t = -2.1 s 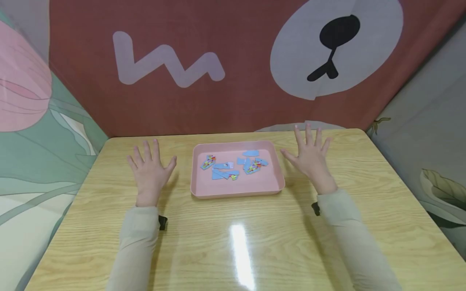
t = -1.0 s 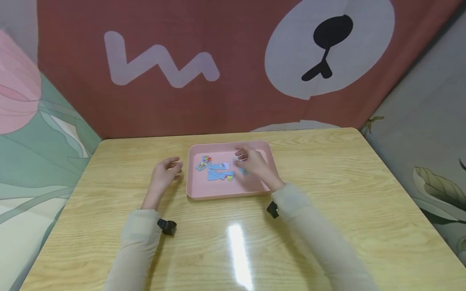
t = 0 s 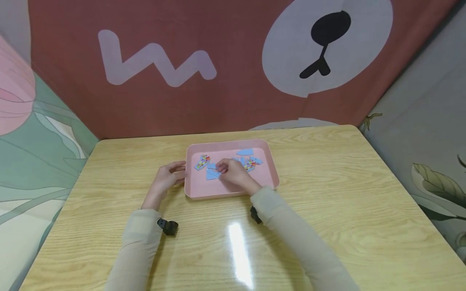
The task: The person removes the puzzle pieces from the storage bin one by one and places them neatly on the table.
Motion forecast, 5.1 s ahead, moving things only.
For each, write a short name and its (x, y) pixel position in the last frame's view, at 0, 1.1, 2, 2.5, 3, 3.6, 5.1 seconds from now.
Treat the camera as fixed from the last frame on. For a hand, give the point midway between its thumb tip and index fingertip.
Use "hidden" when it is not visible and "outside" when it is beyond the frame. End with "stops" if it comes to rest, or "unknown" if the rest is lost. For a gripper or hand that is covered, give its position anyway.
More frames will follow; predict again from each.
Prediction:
narrow blue strip puzzle piece: (215, 173) (219, 163) (274, 142) (285, 151) stops
right hand: (219, 173) (224, 165) (278, 144) (289, 152) (289, 153) (290, 153) (233, 169)

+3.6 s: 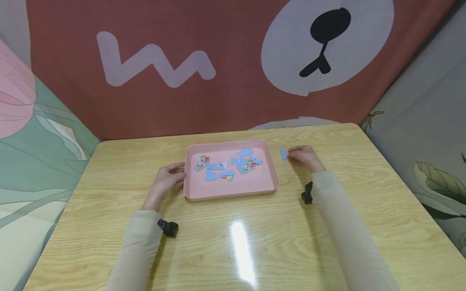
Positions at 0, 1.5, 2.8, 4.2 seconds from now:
blue puzzle piece with yellow picture: (228, 175) (228, 175) (227, 174) (275, 143)
right hand: (291, 152) (233, 169) (231, 174) (280, 142)

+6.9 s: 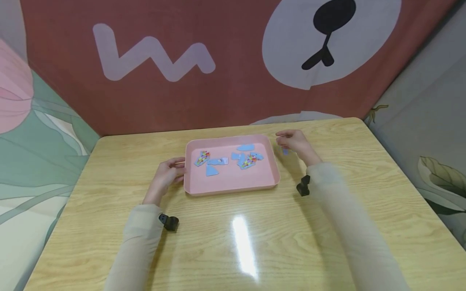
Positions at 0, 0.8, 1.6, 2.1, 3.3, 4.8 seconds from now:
blue triangular puzzle piece: (211, 171) (211, 171) (211, 171) (211, 171) (218, 164) (301, 143)
right hand: (279, 137) (229, 157) (217, 167) (211, 171) (222, 162) (307, 140)

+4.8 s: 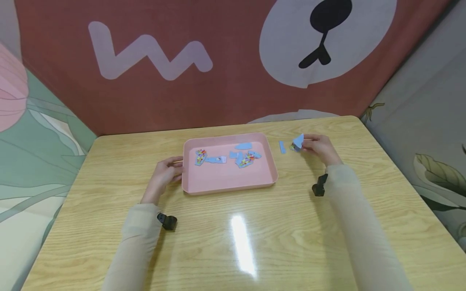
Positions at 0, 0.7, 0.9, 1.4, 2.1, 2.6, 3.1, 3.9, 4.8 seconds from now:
blue triangular puzzle piece: (299, 141) (309, 145) stops
right hand: (305, 138) (315, 142) (316, 143) (316, 143) (307, 137) (272, 136) (252, 146) (242, 155) (240, 156)

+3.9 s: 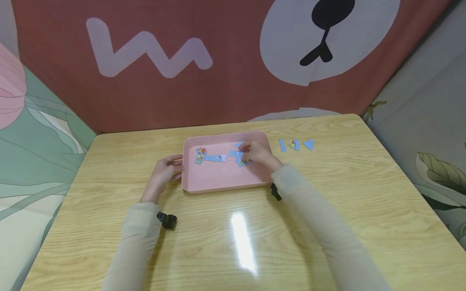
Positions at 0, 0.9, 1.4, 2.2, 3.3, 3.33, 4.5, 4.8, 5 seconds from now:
tapered oblong blue puzzle piece: (240, 158) (239, 156) (237, 155) (267, 135) (314, 137) (314, 138) (321, 143) stops
right hand: (243, 154) (241, 154) (240, 154) (270, 134) (318, 136) (318, 136) (326, 145) stops

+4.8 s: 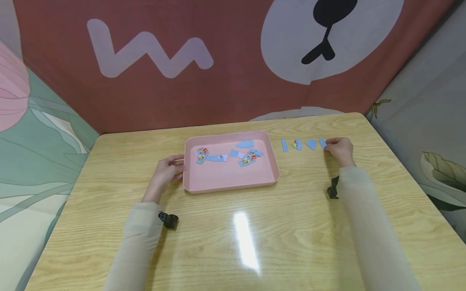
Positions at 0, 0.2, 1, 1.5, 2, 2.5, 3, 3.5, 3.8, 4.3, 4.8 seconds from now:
short blue and lilac puzzle piece: (237, 154) (237, 154) (237, 154) (237, 154) (237, 154) (235, 154) (235, 156) (241, 150) (253, 140) (289, 131) (322, 133)
right hand: (329, 144) (327, 142) (275, 135) (248, 146) (242, 152) (239, 154) (238, 154) (245, 148) (257, 141) (293, 129) (327, 132)

